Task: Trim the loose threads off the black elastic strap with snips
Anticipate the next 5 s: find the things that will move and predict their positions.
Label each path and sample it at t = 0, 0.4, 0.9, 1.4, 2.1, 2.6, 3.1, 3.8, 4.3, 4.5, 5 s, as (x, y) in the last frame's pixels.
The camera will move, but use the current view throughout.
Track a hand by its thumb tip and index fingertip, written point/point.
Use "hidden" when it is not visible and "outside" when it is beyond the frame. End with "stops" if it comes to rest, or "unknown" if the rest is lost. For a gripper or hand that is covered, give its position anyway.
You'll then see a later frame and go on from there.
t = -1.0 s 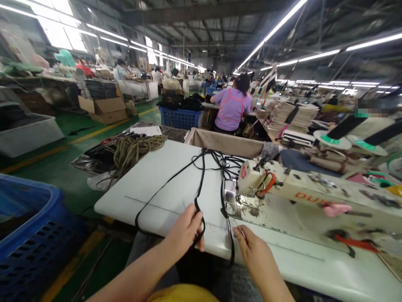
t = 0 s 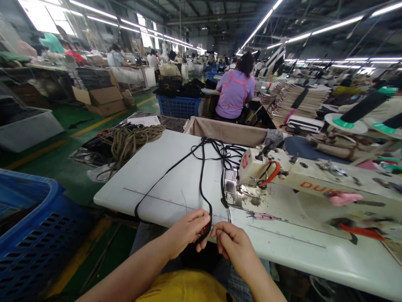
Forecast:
black elastic strap: (201, 180) (205, 183) (205, 182) (204, 183) (206, 181) (206, 182) (206, 181) (210, 184) stops
pink thread snips: (262, 216) (262, 216) (262, 216) (262, 216) (254, 219) (228, 229) (228, 218) (222, 212) (222, 223) (222, 223) (224, 225)
left hand: (212, 217)/(209, 226) (213, 226)/(209, 234) (212, 227)/(210, 231) (215, 226)/(212, 231) (214, 224)/(217, 224) (217, 225)/(217, 225) (216, 226)/(216, 228) (206, 226)/(205, 228) (208, 223)/(207, 222) (209, 223)/(208, 222) (211, 222)/(208, 232)
right hand: (217, 231)/(213, 237) (215, 231)/(214, 239) (218, 227)/(216, 235) (234, 223)/(231, 220) (258, 223)/(254, 222) (227, 230)/(231, 245) (225, 217)/(222, 229) (216, 212)/(215, 217) (222, 227)/(223, 230) (223, 227)/(224, 230) (221, 229)/(222, 230)

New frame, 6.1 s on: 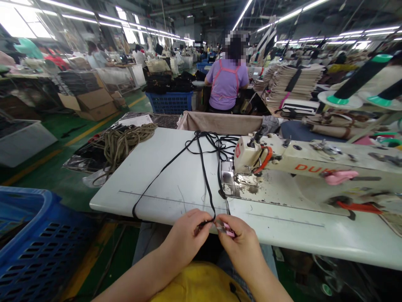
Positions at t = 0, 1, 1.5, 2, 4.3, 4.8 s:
black elastic strap: (206, 178) (197, 176) (197, 175) (200, 176) hidden hidden
pink thread snips: (227, 230) (222, 229) (230, 225) (232, 213) hidden hidden
left hand: (207, 224)/(211, 225) (215, 222)/(210, 225) (216, 222)/(212, 226) (219, 219)/(217, 220) unknown
right hand: (223, 229)/(214, 227) (221, 231)/(215, 230) (219, 221)/(219, 226) (227, 216)/(224, 218) unknown

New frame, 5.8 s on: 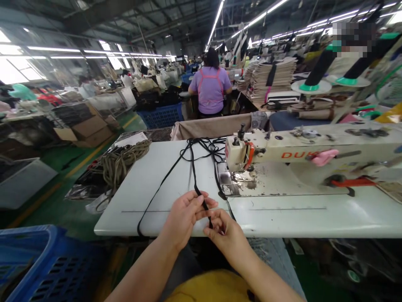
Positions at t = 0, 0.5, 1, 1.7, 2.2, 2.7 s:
black elastic strap: (195, 178) (184, 183) (191, 183) (195, 181) (194, 182) (202, 183)
pink thread snips: (221, 229) (231, 237) (240, 234) (241, 238) (241, 243) (235, 232)
left hand: (205, 194)/(207, 196) (195, 191)/(196, 195) (212, 212)/(214, 204) (216, 208)/(218, 210) (220, 213)/(220, 215) (220, 214)/(218, 219)
right hand: (205, 227)/(208, 218) (213, 230)/(216, 244) (222, 229)/(215, 237) (223, 236)/(221, 245) (224, 238)/(220, 235) (222, 227)/(221, 228)

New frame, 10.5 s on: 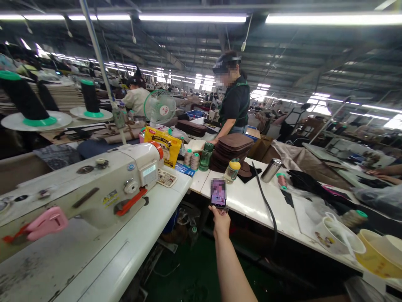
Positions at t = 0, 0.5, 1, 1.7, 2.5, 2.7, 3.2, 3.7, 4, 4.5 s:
smartphone: (219, 193) (208, 187) (175, 217) hidden hidden hidden hidden hidden hidden hidden
right hand: (215, 204)/(214, 204) (204, 199)/(203, 202) outside unknown

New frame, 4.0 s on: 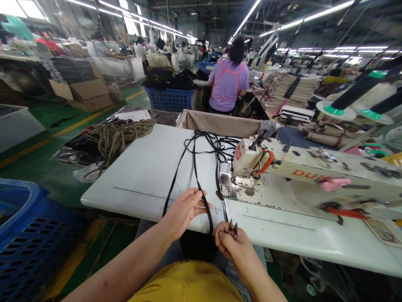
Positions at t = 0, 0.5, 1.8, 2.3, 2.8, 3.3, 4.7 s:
black elastic strap: (197, 180) (202, 174) (198, 178) (207, 176) (205, 177) (212, 179) (204, 181)
pink thread snips: (233, 231) (225, 244) (256, 240) (247, 244) (225, 231) (232, 229) (234, 235)
left hand: (205, 194)/(207, 197) (213, 205)/(209, 214) (195, 173)/(197, 186) (214, 182)/(213, 190) (212, 189)/(208, 196) (216, 193)/(219, 201) (205, 229)/(212, 229)
right hand: (216, 232)/(217, 243) (212, 236)/(208, 247) (235, 238)/(237, 252) (227, 233)/(223, 229) (207, 226)/(206, 238) (215, 228)/(214, 233) (212, 233)/(214, 232)

